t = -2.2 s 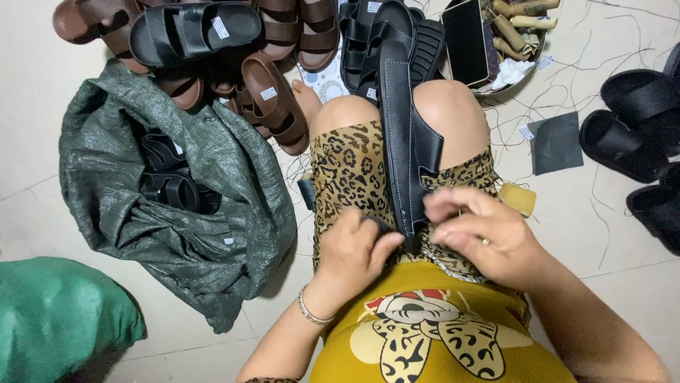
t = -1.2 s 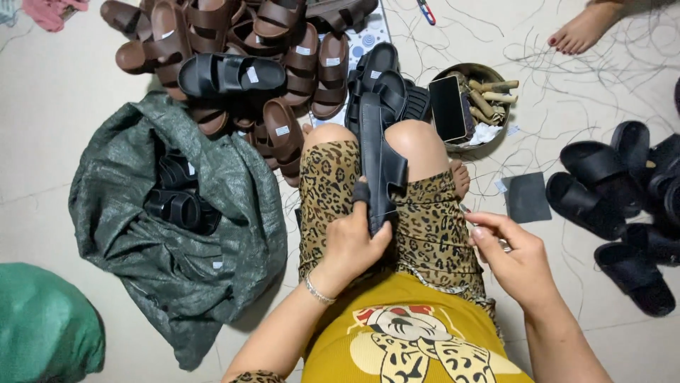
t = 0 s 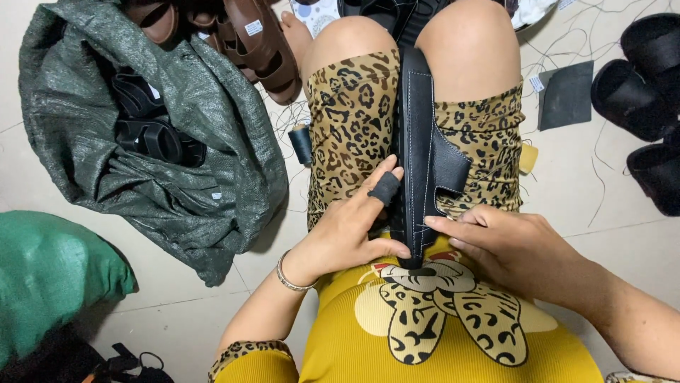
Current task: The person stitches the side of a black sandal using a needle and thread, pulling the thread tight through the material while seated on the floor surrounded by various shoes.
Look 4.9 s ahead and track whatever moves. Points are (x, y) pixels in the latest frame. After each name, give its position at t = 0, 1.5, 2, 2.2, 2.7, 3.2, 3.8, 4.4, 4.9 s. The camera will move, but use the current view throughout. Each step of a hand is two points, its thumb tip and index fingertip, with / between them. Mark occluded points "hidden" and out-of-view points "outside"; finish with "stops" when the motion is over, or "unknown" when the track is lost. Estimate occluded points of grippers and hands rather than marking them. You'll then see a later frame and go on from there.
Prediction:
stitching awl needle: (457, 221) (443, 217) (575, 207) (466, 225) (581, 183) (477, 259) hidden hidden hidden
thin sewing thread: (421, 228) (402, 217) (400, 216) (400, 216) (442, 222) (404, 218) (428, 223) (440, 205) (403, 213)
left hand: (410, 257)/(400, 170) (381, 227)/(390, 222) (370, 201)/(374, 187) (370, 208)/(368, 194) (354, 219)/(336, 211) (331, 203)/(309, 205) (390, 253)/(356, 262) (274, 74)/(308, 68) (284, 137)/(266, 124)
right hand: (465, 249)/(433, 223) (434, 224)/(426, 197) (554, 221)/(523, 191) (447, 237)/(445, 217) (524, 201)/(519, 200) (465, 263)/(476, 276) outside/(674, 147) (502, 220)/(497, 250) (510, 213)/(486, 184)

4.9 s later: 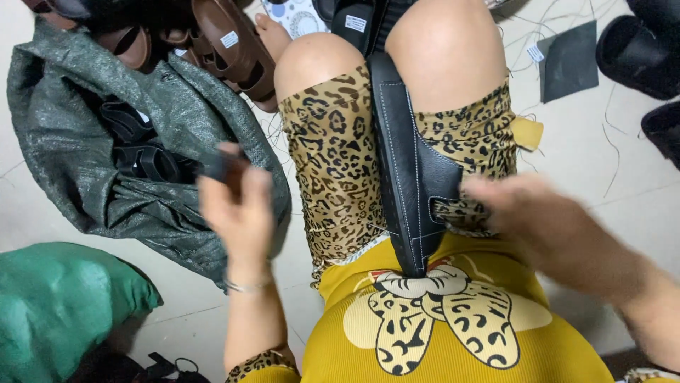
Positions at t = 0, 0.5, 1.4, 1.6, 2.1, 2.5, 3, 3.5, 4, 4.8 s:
stitching awl needle: hidden (465, 226) (437, 234) (553, 243) (498, 243) (474, 250) (466, 236) (491, 207) hidden hidden
thin sewing thread: (395, 234) (398, 235) (402, 236) (396, 236) (393, 223) (427, 254) (413, 226) (430, 224) (419, 223) (415, 243)
left hand: (264, 171)/(245, 159) (411, 265)/(382, 182) (388, 242)/(387, 233) (346, 223)/(344, 199) (204, 174)/(217, 173) outside (271, 210)/(254, 196) (372, 247)/(358, 256) (362, 242)/(339, 256) (248, 131)/(269, 127)
right hand: (508, 219)/(480, 193) (463, 262)/(430, 230) (459, 259)/(433, 225) (533, 256)/(501, 214) (472, 262)/(463, 253) (444, 261)/(438, 257) (461, 247)/(443, 223) (469, 202)/(465, 204) (441, 220)/(455, 249) (482, 274)/(476, 270)

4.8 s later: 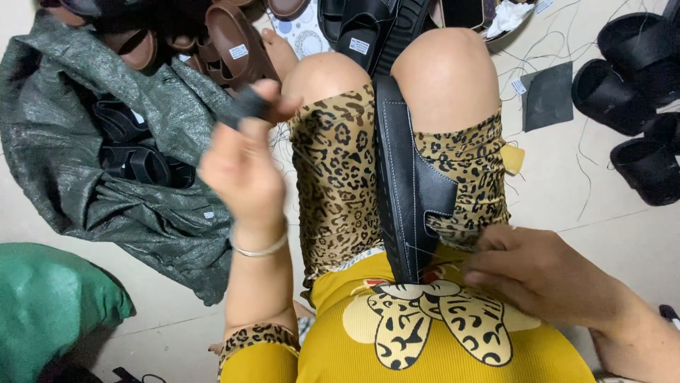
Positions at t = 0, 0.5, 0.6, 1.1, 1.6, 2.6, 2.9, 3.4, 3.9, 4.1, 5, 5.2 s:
stitching awl needle: hidden (635, 140) (599, 155) (449, 219) (429, 223) (479, 228) (487, 245) (446, 259) (493, 221) (529, 180) (493, 252) (472, 214)
thin sewing thread: (409, 245) (386, 235) (390, 231) hidden hidden (403, 226) (387, 226) (381, 228) (408, 225) (410, 215) (426, 235) hidden
left hand: (256, 127)/(274, 125) (214, 143)/(196, 154) (229, 156)/(213, 161) (404, 263)/(386, 182) (406, 252)/(382, 181) (329, 218)/(322, 194) (337, 222)/(330, 195) (362, 232)/(359, 211) (364, 235)/(352, 237) (336, 222)/(333, 218) (387, 241)/(356, 248) (384, 261)/(356, 275)
right hand: (470, 279)/(464, 277) (600, 145)/(612, 104) (574, 182)/(563, 145) (457, 255)/(422, 227) (442, 256)/(426, 232) (473, 246)/(460, 232) (468, 287)/(451, 249) (414, 270)/(415, 251) (452, 237)/(437, 215) (533, 151)/(538, 165) (464, 252)/(445, 262) (459, 194)/(466, 232)

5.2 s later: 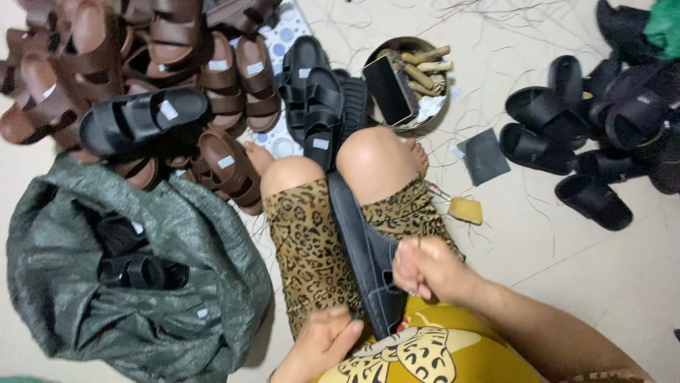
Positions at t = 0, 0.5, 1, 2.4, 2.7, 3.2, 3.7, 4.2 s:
black sandal with white stitching: (367, 253) (360, 252) (348, 236) (358, 239) stops
stitching awl needle: (416, 261) hidden hidden (400, 272) (383, 281) (377, 273) (414, 280) (410, 276)
thin sewing thread: hidden hidden hidden hidden hidden (343, 281) (351, 281) (370, 277)
left hand: (358, 320)/(336, 340) (357, 302)/(334, 285) (373, 295)/(353, 287) (364, 316)/(334, 243) (368, 308)/(333, 245) (330, 304)/(336, 295) (315, 282)/(315, 273) (385, 297)/(380, 310)
right hand: (402, 246)/(416, 277) (390, 264)/(382, 231) (386, 289)/(381, 260) (410, 310)/(375, 278) (399, 295)/(381, 278) (370, 282)/(362, 262) (399, 290)/(393, 285) (392, 275)/(381, 283)

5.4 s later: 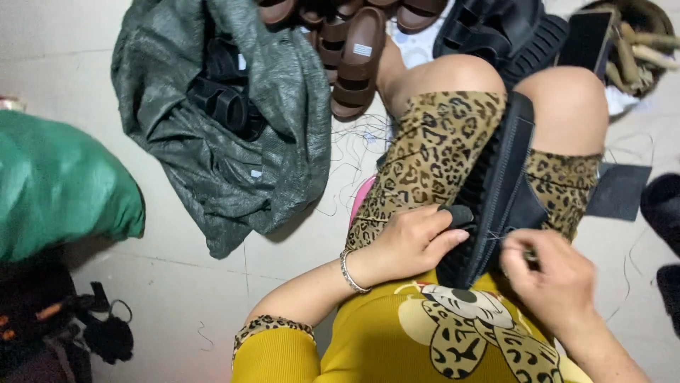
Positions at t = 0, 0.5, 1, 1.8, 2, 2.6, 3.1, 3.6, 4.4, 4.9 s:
stitching awl needle: (529, 255) (537, 256) (549, 257) (527, 239) (521, 235) (483, 219) (495, 230) (564, 250) outside (540, 256)
thin sewing thread: (494, 234) (496, 231) (498, 228) (486, 224) (486, 224) (486, 224) (476, 221) (498, 211) (476, 221) (497, 226)
left hand: (462, 234)/(439, 237) (384, 194)/(367, 215) (470, 238)/(429, 229) (466, 255)/(481, 175) (463, 252)/(480, 174) (466, 250)/(465, 164) (463, 231)/(462, 226) (426, 174)/(422, 153) (346, 153)/(331, 164) (465, 249)/(488, 209)
right hand: (513, 247)/(508, 243) outside (546, 263)/(522, 262) (528, 262)/(501, 228) (524, 260)/(498, 225) (480, 223)/(485, 217) (503, 259)/(500, 219) (531, 249)/(528, 264) outside (527, 270)/(525, 247)

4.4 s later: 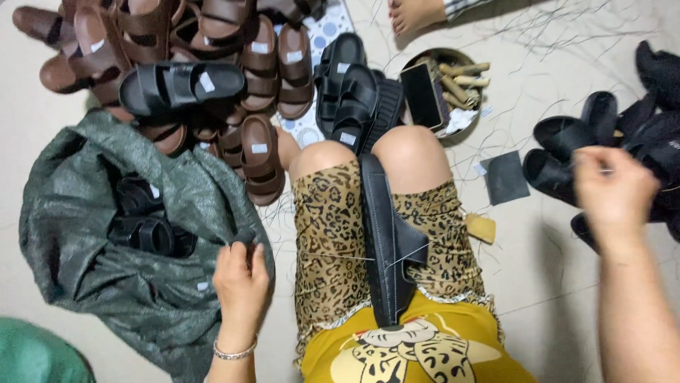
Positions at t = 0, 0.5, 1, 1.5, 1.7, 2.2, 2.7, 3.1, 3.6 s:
stitching awl needle: (606, 170) (443, 273) (434, 263) (426, 254) (424, 255) (417, 254) (398, 256) (481, 255) hidden
thin sewing thread: (388, 262) (395, 265) (385, 267) hidden hidden hidden (369, 250) (405, 255) (394, 258)
left hand: (257, 248)/(246, 263) (370, 301)/(378, 256) (366, 296)/(347, 312) (380, 287)/(363, 220) (384, 290)/(366, 220) (387, 285)/(369, 222) (353, 278)/(354, 284) (353, 255)/(352, 236) (341, 258)/(337, 236)
right hand: (587, 154)/(582, 153) (438, 289)/(430, 270) (438, 238)/(437, 258) (438, 275)/(402, 258) (437, 275)/(400, 257) (437, 287)/(400, 256) (396, 264)/(396, 246) (496, 258)/(449, 237) (460, 265)/(435, 260)

